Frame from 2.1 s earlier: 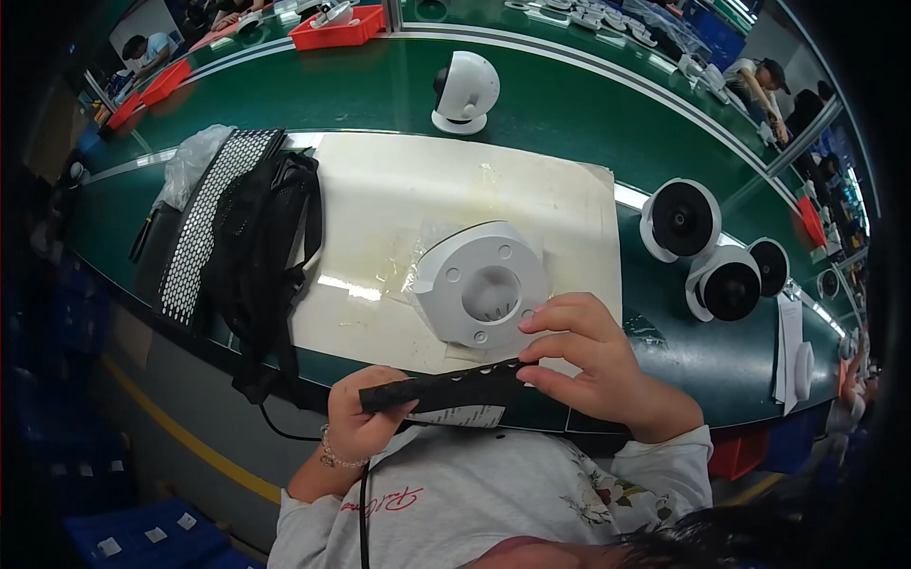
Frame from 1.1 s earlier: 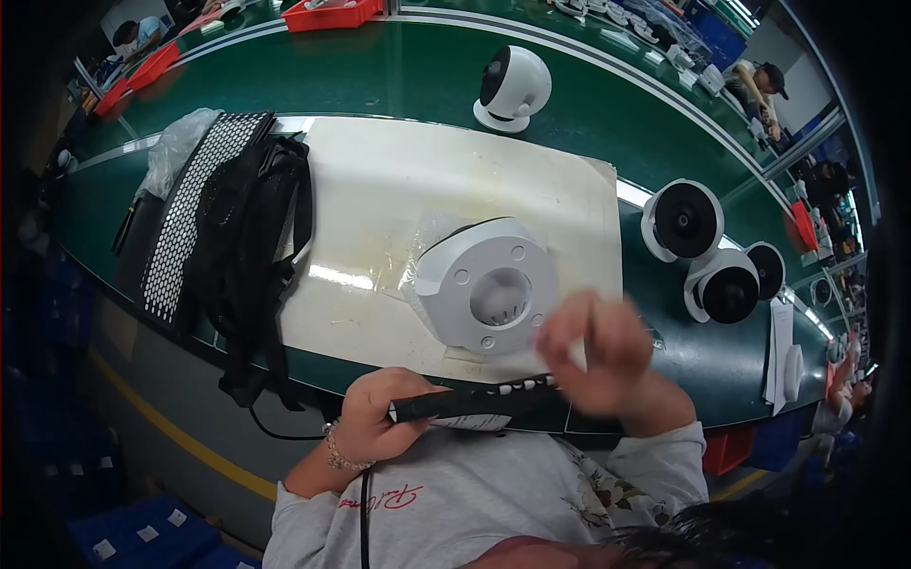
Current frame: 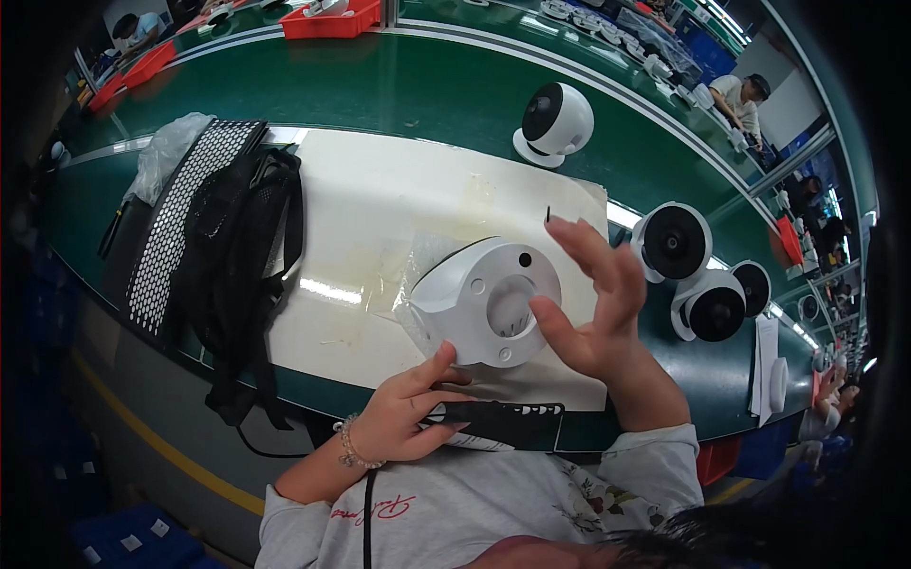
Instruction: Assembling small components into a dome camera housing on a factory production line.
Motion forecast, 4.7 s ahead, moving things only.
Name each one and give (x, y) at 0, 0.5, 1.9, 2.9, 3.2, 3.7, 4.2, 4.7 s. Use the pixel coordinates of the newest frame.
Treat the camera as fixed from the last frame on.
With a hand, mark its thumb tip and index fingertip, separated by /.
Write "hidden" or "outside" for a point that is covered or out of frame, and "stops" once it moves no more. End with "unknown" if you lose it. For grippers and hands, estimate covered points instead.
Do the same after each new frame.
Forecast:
white dome camera housing: (485, 302) (473, 303) (483, 303) (488, 302) (485, 303) (488, 307) (561, 141) (685, 180)
left hand: (454, 419)/(469, 399) (456, 416)/(466, 395) (452, 409)/(459, 394) (455, 414)/(465, 390) (454, 411)/(462, 385) (455, 413)/(460, 385) (450, 418)/(461, 401) (440, 412)/(442, 399)
right hand: (540, 303)/(594, 238) (499, 291)/(497, 225) (514, 362)/(512, 350) (549, 333)/(554, 324) (544, 340)/(550, 332) (567, 333)/(565, 299) (575, 164)/(569, 158) (604, 185)/(616, 178)

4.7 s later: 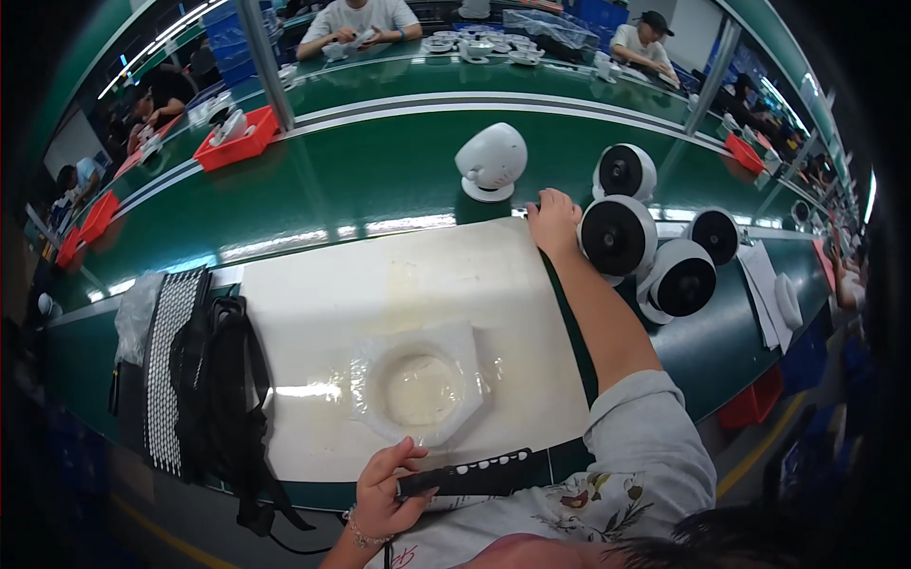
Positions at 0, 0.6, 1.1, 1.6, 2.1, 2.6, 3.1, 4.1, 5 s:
black adhesive pad sheet: (467, 477) (458, 473) (451, 470) (413, 475) (433, 472) (451, 476) (458, 475) (452, 473) (472, 474)
white dome camera housing: (623, 174) (632, 171) (496, 348) (435, 405) (417, 397) stops
left hand: (429, 485)/(425, 475) (424, 485)/(420, 462) (413, 483)/(407, 455) (379, 485)/(363, 458) (411, 486)/(396, 474) (434, 484)/(428, 471) (442, 485)/(445, 460) (438, 483)/(430, 471) (443, 487)/(433, 480)
right hand: (527, 207)/(538, 195) (604, 195)/(609, 187) (473, 292)/(465, 278) (452, 443)/(433, 369) (491, 453)/(479, 419) (479, 462)/(468, 452) (482, 473)/(476, 467) (474, 463)/(475, 439) (473, 391)/(490, 318)

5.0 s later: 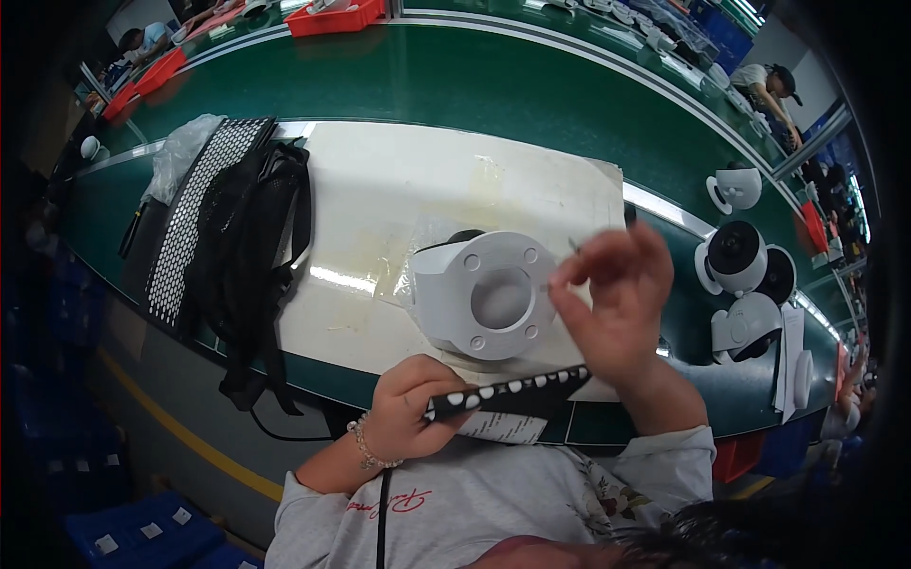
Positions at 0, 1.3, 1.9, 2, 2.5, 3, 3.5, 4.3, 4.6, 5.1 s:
black adhesive pad sheet: (505, 398) (500, 382) (490, 386) (493, 386) (494, 386) (502, 384) (501, 382) (468, 386) (464, 385) (461, 376)
white dome camera housing: (484, 293) (475, 291) (454, 295) (459, 296) (454, 297) (476, 286) (482, 280) (689, 136) (741, 190) (741, 190)
white dome camera housing: (732, 257) (732, 257) (732, 257) (732, 257) (732, 257) (732, 257) (732, 257) (732, 257) (732, 257) (712, 229)
left hand: (468, 403)/(463, 392) (472, 383)/(470, 362) (470, 382)/(469, 365) (470, 380)/(470, 364) (467, 383)/(467, 364) (467, 387)/(468, 365) (462, 389)/(462, 369) (419, 372)/(405, 315) (409, 364)/(424, 357) (415, 360)/(428, 335)
right hand: (554, 302)/(622, 221) (509, 266)/(487, 207) (504, 348)/(507, 337) (500, 348)/(505, 340) (512, 379)/(515, 357) (551, 340)/(555, 332) (561, 332)/(569, 291) (613, 168)/(614, 161) (634, 230)/(665, 216) (657, 255)/(656, 242)

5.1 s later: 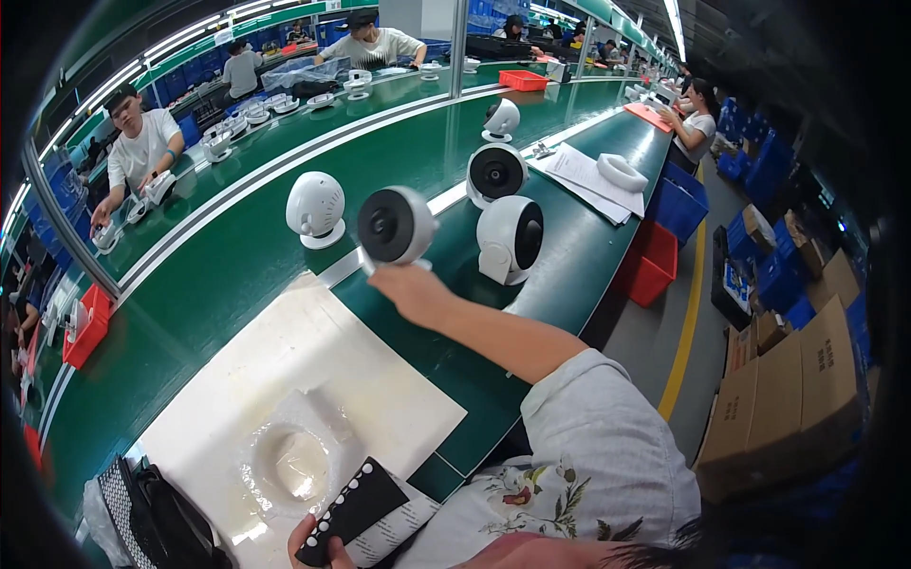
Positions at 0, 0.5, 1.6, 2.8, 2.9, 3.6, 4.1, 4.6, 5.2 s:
black adhesive pad sheet: (359, 515) (364, 517) (351, 516) (345, 531) (346, 528) (336, 532) (338, 530) (360, 518) (358, 510)
white dome camera housing: (394, 229) (277, 443) (285, 475) stops
left hand: (326, 534)/(307, 517) (326, 534)/(333, 528) (350, 538)/(332, 534) (349, 542)/(340, 547) (352, 543)/(342, 546) (347, 543)/(338, 544) (347, 542)/(338, 545) (352, 542)/(340, 537) (350, 532)/(331, 528)
right hand: (389, 291)/(379, 284) (266, 415)/(243, 405) (375, 483)/(358, 466) (350, 501)/(316, 502) (349, 505)/(306, 505) (346, 506)/(290, 518) (350, 510)/(306, 518) (316, 467)/(258, 446) (285, 431)/(231, 388)

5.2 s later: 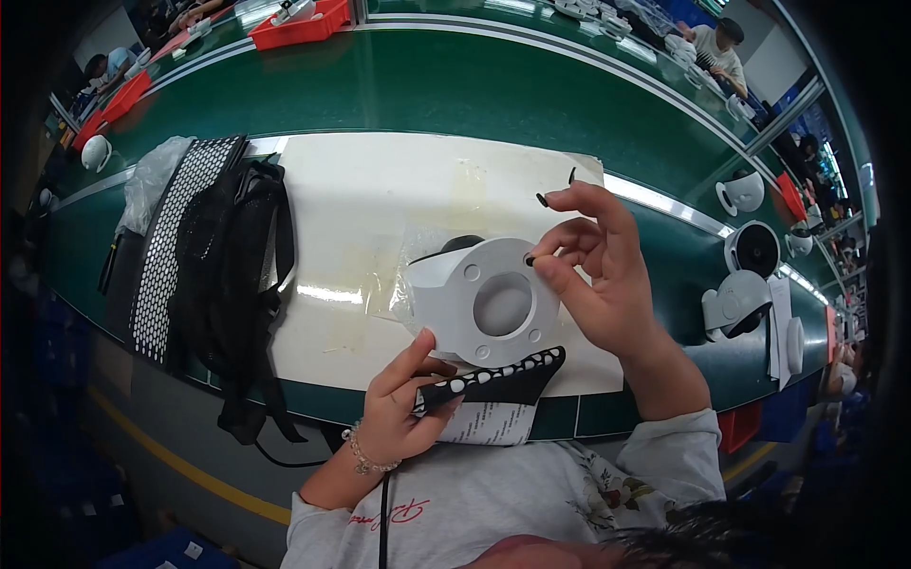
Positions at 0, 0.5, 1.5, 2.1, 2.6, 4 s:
right hand: (545, 271)/(563, 189) (552, 263)/(584, 170) (510, 279)/(504, 211) (518, 320)/(505, 300) (494, 353)/(503, 347) (544, 334)/(530, 306)

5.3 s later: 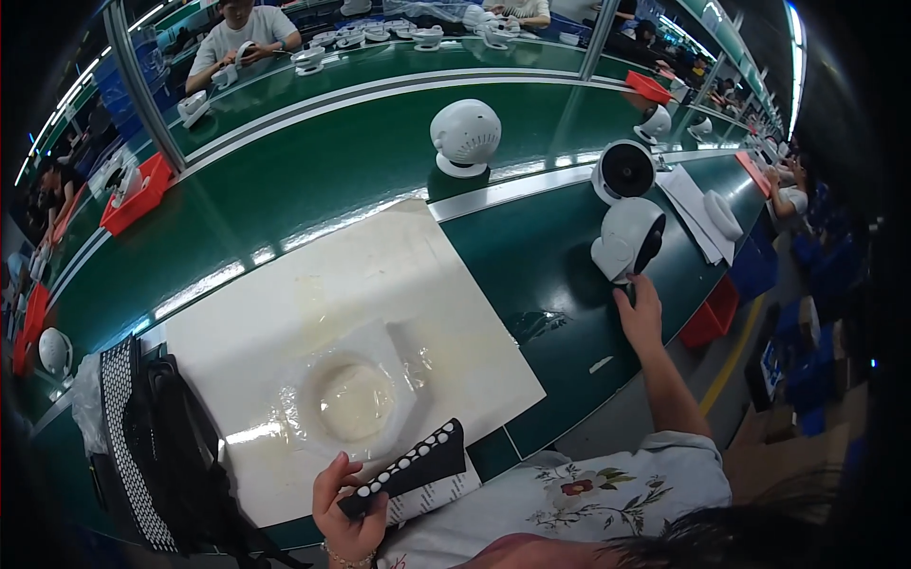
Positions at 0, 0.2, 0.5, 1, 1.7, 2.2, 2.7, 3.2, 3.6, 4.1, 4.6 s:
black adhesive pad sheet: (408, 472) (407, 474) (415, 470) (417, 484) (397, 475) (390, 482) (383, 488) (415, 482) (415, 473) (410, 471) (406, 473)
white dome camera housing: (628, 239) (625, 236) (543, 269) (350, 415) (352, 405) stops
left hand: (380, 495)/(339, 459) (382, 495)/(350, 465) (391, 491)/(375, 473) (385, 500)/(376, 488) (379, 495)/(365, 493) (378, 492)/(366, 495) (379, 492)/(366, 496) (387, 498)/(373, 491) (389, 491)/(371, 482) stops
right hand: (616, 293)/(624, 279) (608, 284)/(620, 276) (562, 331)/(582, 308) (328, 438)/(332, 384) (448, 439)/(438, 413) (437, 447)/(433, 445) (427, 489)/(416, 506) (387, 367)/(363, 296) (393, 381)/(357, 382) (340, 393)/(303, 357) (381, 417)/(331, 400)

